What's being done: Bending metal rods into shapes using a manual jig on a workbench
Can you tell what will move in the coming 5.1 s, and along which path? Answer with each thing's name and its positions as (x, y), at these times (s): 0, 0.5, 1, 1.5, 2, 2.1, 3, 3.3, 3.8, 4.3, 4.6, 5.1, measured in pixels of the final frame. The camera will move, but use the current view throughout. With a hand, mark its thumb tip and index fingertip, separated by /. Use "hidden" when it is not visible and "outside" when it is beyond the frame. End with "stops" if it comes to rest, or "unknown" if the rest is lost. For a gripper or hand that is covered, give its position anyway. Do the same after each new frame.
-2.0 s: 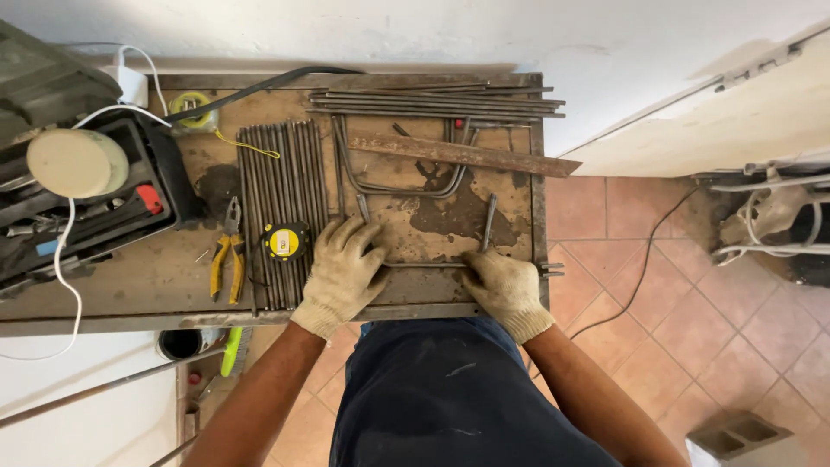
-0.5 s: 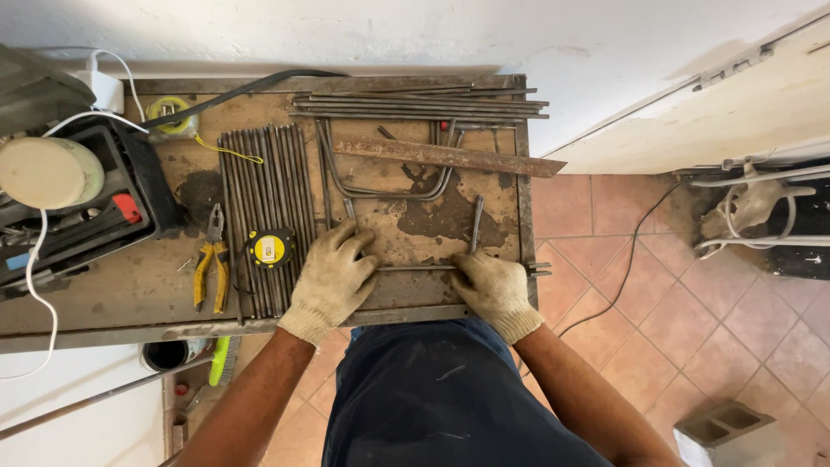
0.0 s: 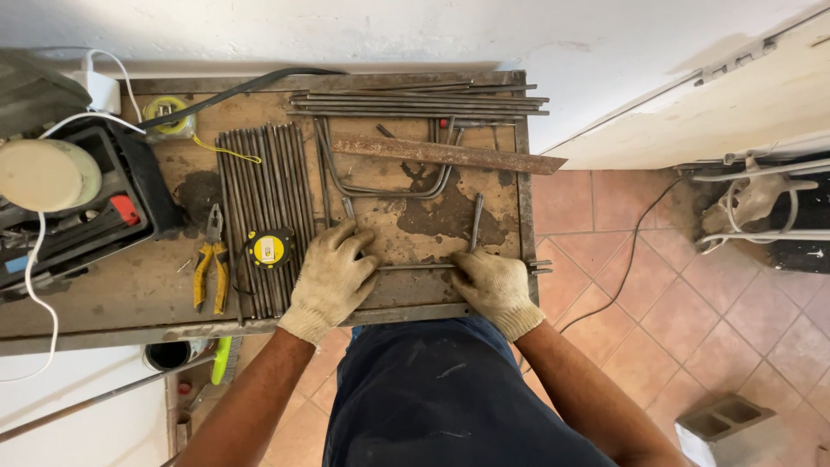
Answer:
rusty angle iron bar: (449, 154) (449, 154) (449, 154) (449, 154) (449, 154) (449, 154) (449, 154) (449, 154) (449, 154) (460, 157) (569, 205) (616, 259)
U-shaped bent metal rod: (415, 267) (415, 268) (416, 266) (421, 270) (458, 295) (464, 301) (527, 273) stops
left hand: (379, 267)/(372, 263) (380, 267)/(373, 264) (382, 271)/(375, 259) (389, 268)/(384, 266) (427, 295)/(407, 294) (439, 308)/(411, 299) (500, 279)/(483, 276) (508, 272)/(491, 274) stops
right hand: (447, 274)/(454, 259) (448, 274)/(454, 259) (475, 245)/(487, 233) (457, 234)/(484, 228) (500, 310)/(503, 292) (508, 321)/(510, 302) (567, 289)/(555, 287) (573, 289)/(560, 284) (601, 231)/(599, 215) (516, 195)/(526, 173) (613, 286)/(611, 245) (633, 338)/(633, 302)

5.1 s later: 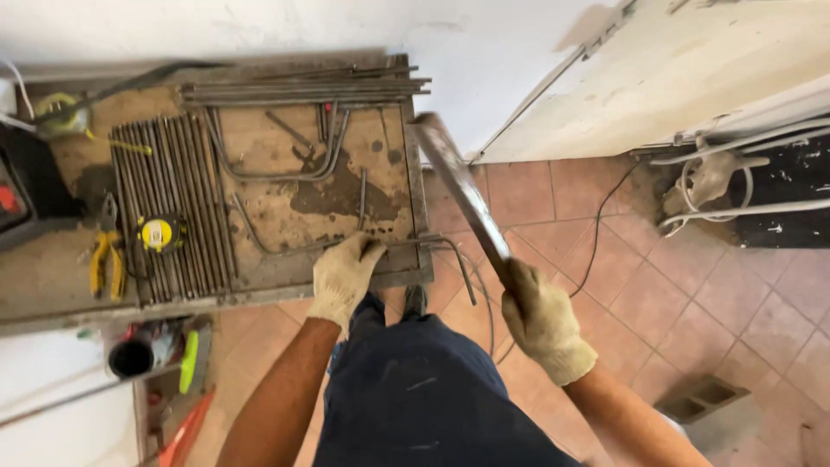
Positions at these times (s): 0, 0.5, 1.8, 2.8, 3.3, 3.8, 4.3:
rusty angle iron bar: (482, 223) (467, 235) (537, 290) (503, 377) (482, 332) (491, 323) (489, 316)
right hand: (505, 299)/(506, 265) (493, 305)/(489, 275) (539, 352)/(549, 348) (510, 441)/(517, 418) (480, 387)/(501, 344) (484, 344)/(500, 294) (481, 337)/(495, 290)

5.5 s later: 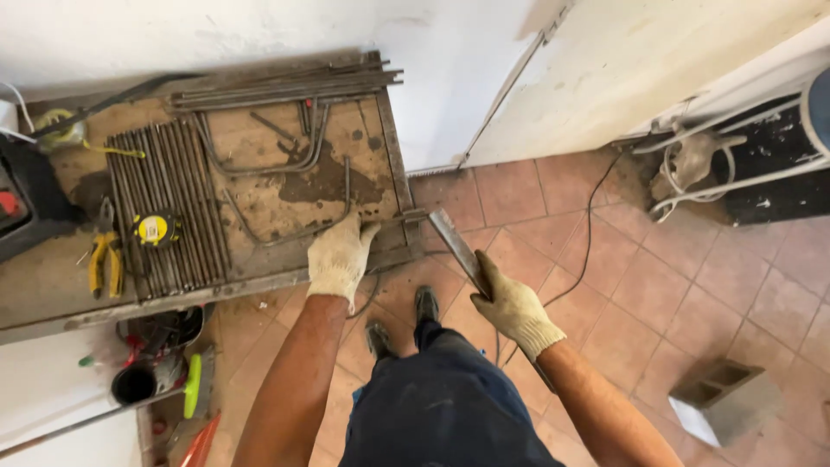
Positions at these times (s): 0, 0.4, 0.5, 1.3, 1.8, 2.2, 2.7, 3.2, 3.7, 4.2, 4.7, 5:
rusty angle iron bar: (490, 296) (509, 314) (533, 316) (454, 174) (321, 120) (310, 112) stops
U-shaped bent metal rod: (392, 221) (393, 218) (392, 219) (308, 233) (249, 243) (258, 224) (291, 228) stops
left hand: (380, 224)/(360, 236) (375, 223)/(359, 239) (370, 219)/(360, 238) (296, 218)/(304, 186) (195, 211)/(217, 230) (200, 209)/(225, 223) (239, 231)/(231, 243) (238, 221)/(229, 248) (241, 224)/(229, 252) (249, 236)/(223, 217) (258, 252)/(224, 206) (259, 251)/(226, 208)
right hand: (472, 300)/(478, 254) (515, 344)/(514, 301) (541, 351)/(543, 325) (429, 160)/(424, 166) (295, 128)/(298, 100) (304, 115)/(310, 138) (321, 178)/(350, 188) (316, 185)/(355, 194) stops

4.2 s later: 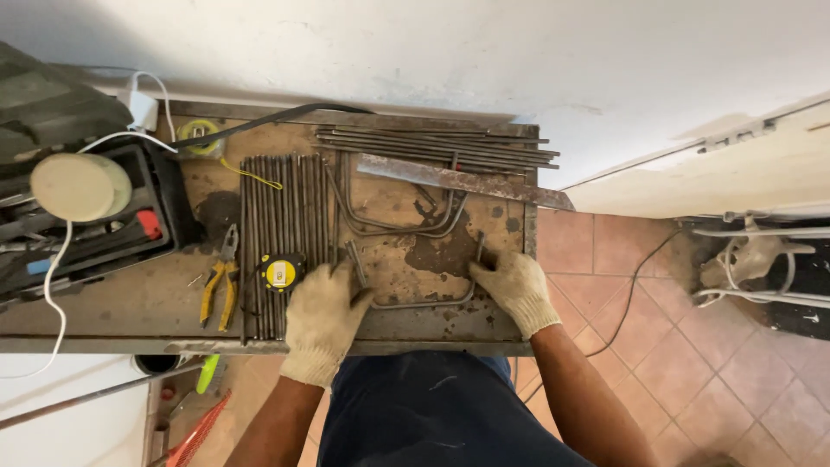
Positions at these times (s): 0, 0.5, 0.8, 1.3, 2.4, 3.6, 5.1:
left hand: (374, 299)/(349, 270) (377, 315)/(364, 269) (379, 315)/(364, 272) (380, 312)/(368, 273) (383, 312)/(371, 282) (386, 307)/(371, 283) (367, 301)/(358, 290)
right hand: (460, 265)/(487, 278) (459, 266)/(487, 274) (460, 268)/(488, 279) (459, 266)/(487, 272) (461, 261)/(487, 278) (459, 266)/(488, 280) (483, 265)/(495, 254)

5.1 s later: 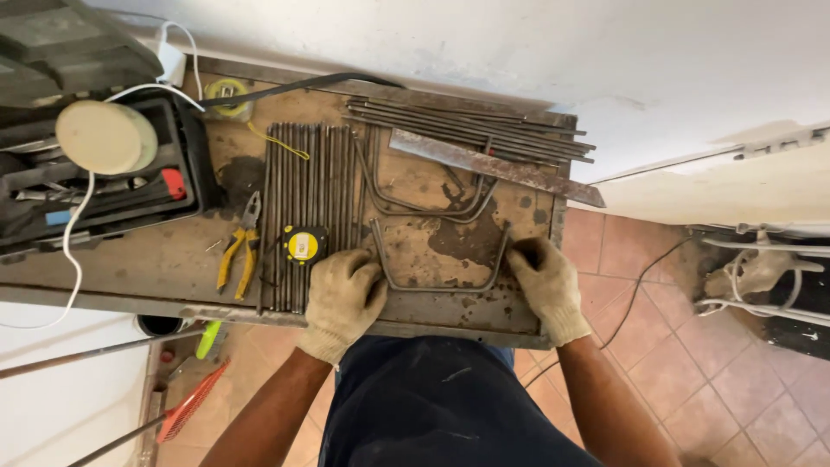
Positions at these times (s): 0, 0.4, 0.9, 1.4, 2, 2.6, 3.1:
straight metal rod: (363, 195) (363, 195) (363, 195) (363, 195) (363, 195) (360, 203) (243, 209)
left hand: (386, 282)/(378, 270) (395, 288)/(383, 249) (395, 286)/(384, 249) (395, 286)/(385, 249) (391, 278)/(376, 246) (388, 259)/(377, 247) (220, 234)/(211, 240)
right hand: (508, 255)/(519, 245) (495, 260)/(512, 235) (494, 260)/(511, 234) (494, 260)/(511, 236) (497, 252)/(520, 236) (496, 245)/(501, 236) (496, 269)/(495, 254)

